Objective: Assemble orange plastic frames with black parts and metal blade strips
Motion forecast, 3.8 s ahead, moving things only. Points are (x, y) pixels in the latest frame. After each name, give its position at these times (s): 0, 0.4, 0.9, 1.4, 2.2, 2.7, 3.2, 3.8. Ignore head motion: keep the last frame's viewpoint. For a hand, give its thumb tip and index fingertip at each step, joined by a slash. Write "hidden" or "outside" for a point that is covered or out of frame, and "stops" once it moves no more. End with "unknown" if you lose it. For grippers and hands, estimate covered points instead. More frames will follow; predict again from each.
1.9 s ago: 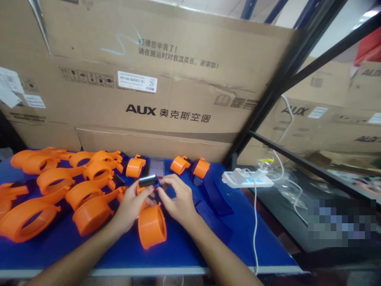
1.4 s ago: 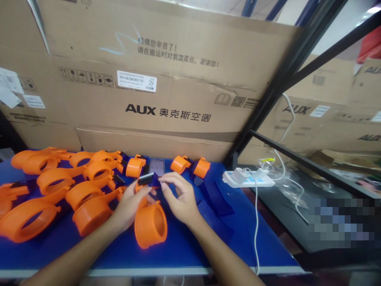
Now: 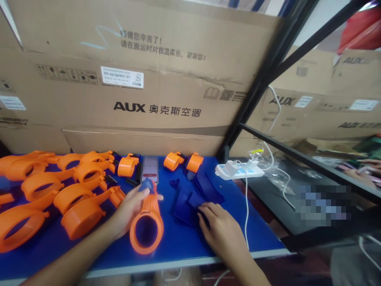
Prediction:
orange plastic ring frame: (148, 222) (148, 221) (149, 217) (152, 213) (152, 213) (149, 203) (143, 192) (139, 190)
curved dark blue plastic cover: (198, 206) (198, 197) (157, 187) (155, 192) (155, 192) (153, 194) (148, 207) (141, 205)
small dark blue plastic cap: (146, 187) (144, 185) (137, 185) (139, 187) (139, 188) (135, 196) hidden hidden
left hand: (150, 188)/(154, 187) (147, 188)/(152, 185) (144, 187)/(147, 179) (146, 188)/(145, 176) (146, 189)/(145, 176) (142, 198)/(142, 172) (144, 197)/(138, 185) (142, 195)/(134, 185)
right hand: (201, 212)/(198, 209) (203, 196)/(201, 198) (151, 194)/(156, 182) (151, 197)/(150, 183) (152, 199)/(152, 184) (152, 206)/(151, 177) (152, 210)/(151, 185) (151, 210)/(150, 187)

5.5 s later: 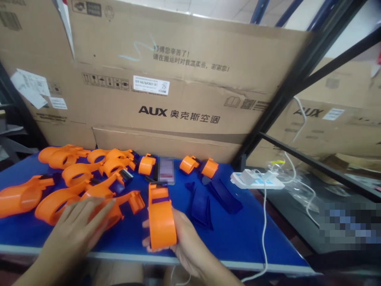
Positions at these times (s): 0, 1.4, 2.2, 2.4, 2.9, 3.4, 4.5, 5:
orange plastic ring frame: (161, 218) (125, 195) stops
orange plastic ring frame: (114, 210) (161, 205) (149, 233) (148, 235) (148, 235) (145, 236) (145, 238) (155, 242)
metal blade strip: hidden (172, 213) (171, 204) (175, 191) (172, 192) (167, 191) (150, 190) hidden
left hand: (106, 219)/(114, 204) (158, 224)/(152, 187) (152, 199)/(152, 195) (152, 199)/(152, 196) (151, 199)/(153, 197) (151, 198)/(151, 213) (145, 198)/(146, 198) (155, 204)/(153, 194)
right hand: (167, 204)/(154, 209) (179, 176)/(173, 178) (176, 206)/(176, 210) (179, 195)/(176, 200) (176, 193)/(176, 202) (171, 192)/(165, 196) (158, 193)/(160, 193) (165, 203)/(160, 193)

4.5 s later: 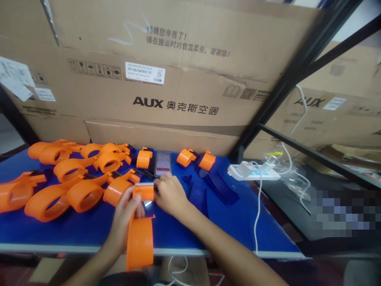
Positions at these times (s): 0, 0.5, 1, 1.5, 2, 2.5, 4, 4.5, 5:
orange plastic ring frame: (140, 232) (151, 235) (147, 241) (147, 239) (144, 235) (144, 237) (131, 241) (143, 239) (152, 240)
small dark blue plastic cap: (187, 180) (184, 180) (181, 181) (179, 181) (182, 180) (176, 192) (167, 196) (166, 196) (160, 198)
black plastic clip: (157, 188) (151, 191) (156, 196) (155, 195) (152, 191) (152, 191) (151, 193) (150, 191) (148, 194)
left hand: (141, 193)/(142, 192) (151, 197)/(149, 188) (155, 196)/(152, 201) (153, 194)/(149, 200) (149, 188)/(146, 198) (150, 191)/(147, 198) (145, 188)/(155, 197) (148, 191)/(152, 194) (156, 199)/(154, 189)
right hand: (155, 187)/(157, 186) (161, 196)/(156, 186) (174, 182)/(168, 171) (176, 183)/(176, 176) (180, 180)/(174, 177) (174, 189)/(168, 189) (163, 198)/(161, 176) (168, 199)/(162, 183) (164, 201)/(160, 196)

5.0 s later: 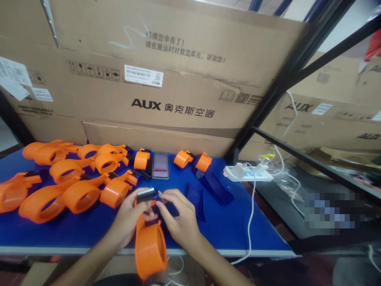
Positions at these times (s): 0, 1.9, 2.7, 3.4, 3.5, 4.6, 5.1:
orange plastic ring frame: (149, 240) (160, 234) (158, 228) (169, 232) (169, 230) (160, 199) (162, 200)
curved dark blue plastic cover: (196, 200) (196, 200) (189, 200) (179, 197) (176, 197) (180, 207) (171, 217)
small dark blue plastic cap: (158, 198) (158, 196) (147, 191) (148, 196) (147, 194) hidden hidden
left hand: (153, 200)/(151, 190) (158, 198)/(159, 182) (148, 186)/(157, 187) (150, 192)/(159, 185) (150, 190)/(159, 184) (151, 204)/(155, 181) (157, 204)/(152, 190)
right hand: (161, 202)/(157, 196) (163, 197)/(161, 188) (185, 205)/(183, 192) (177, 198)/(176, 181) (174, 206)/(171, 184) (175, 221)/(173, 189) (175, 231)/(171, 199)

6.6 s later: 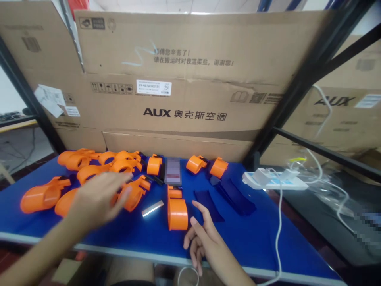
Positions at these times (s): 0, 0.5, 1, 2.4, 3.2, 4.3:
orange plastic ring frame: (79, 161) (80, 159) (81, 158) (207, 224) (185, 227) (136, 190)
orange plastic ring frame: (66, 157) (79, 155) (87, 153) (180, 215) hidden (175, 216)
right hand: (191, 215)/(193, 202) (189, 212)/(191, 200) (188, 212)/(190, 201) (208, 198)/(207, 208) (190, 191)/(179, 189) (179, 235)/(170, 207)

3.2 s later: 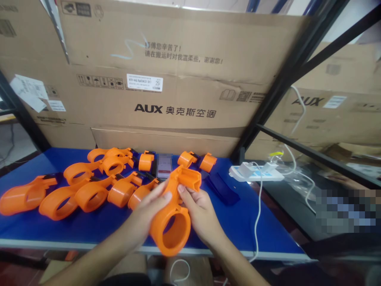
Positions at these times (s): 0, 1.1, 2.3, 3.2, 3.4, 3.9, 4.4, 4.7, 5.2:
orange plastic ring frame: (173, 216) (125, 184) (113, 187) (122, 225) (123, 228) (120, 240) (127, 241) (128, 245) (119, 241)
orange plastic ring frame: hidden (164, 207) (186, 198) stops
metal blade strip: hidden hidden hidden (146, 204) (158, 189) (160, 183) (157, 184) (145, 189) (133, 185)
left hand: (169, 192)/(174, 178) (126, 169)/(127, 164) (117, 163)/(119, 164) (129, 194)/(130, 185) (131, 191)/(132, 184) (135, 192)/(137, 198) (138, 195)/(141, 204) (141, 200)/(145, 192) (129, 194)/(131, 194)
right hand: (179, 184)/(170, 183) (169, 225)/(161, 200) (136, 206)/(132, 194) (157, 206)/(153, 208) (162, 192)/(160, 192) (167, 186)/(164, 182) (163, 190)/(160, 173) (147, 208)/(161, 174) (151, 174)/(155, 172)

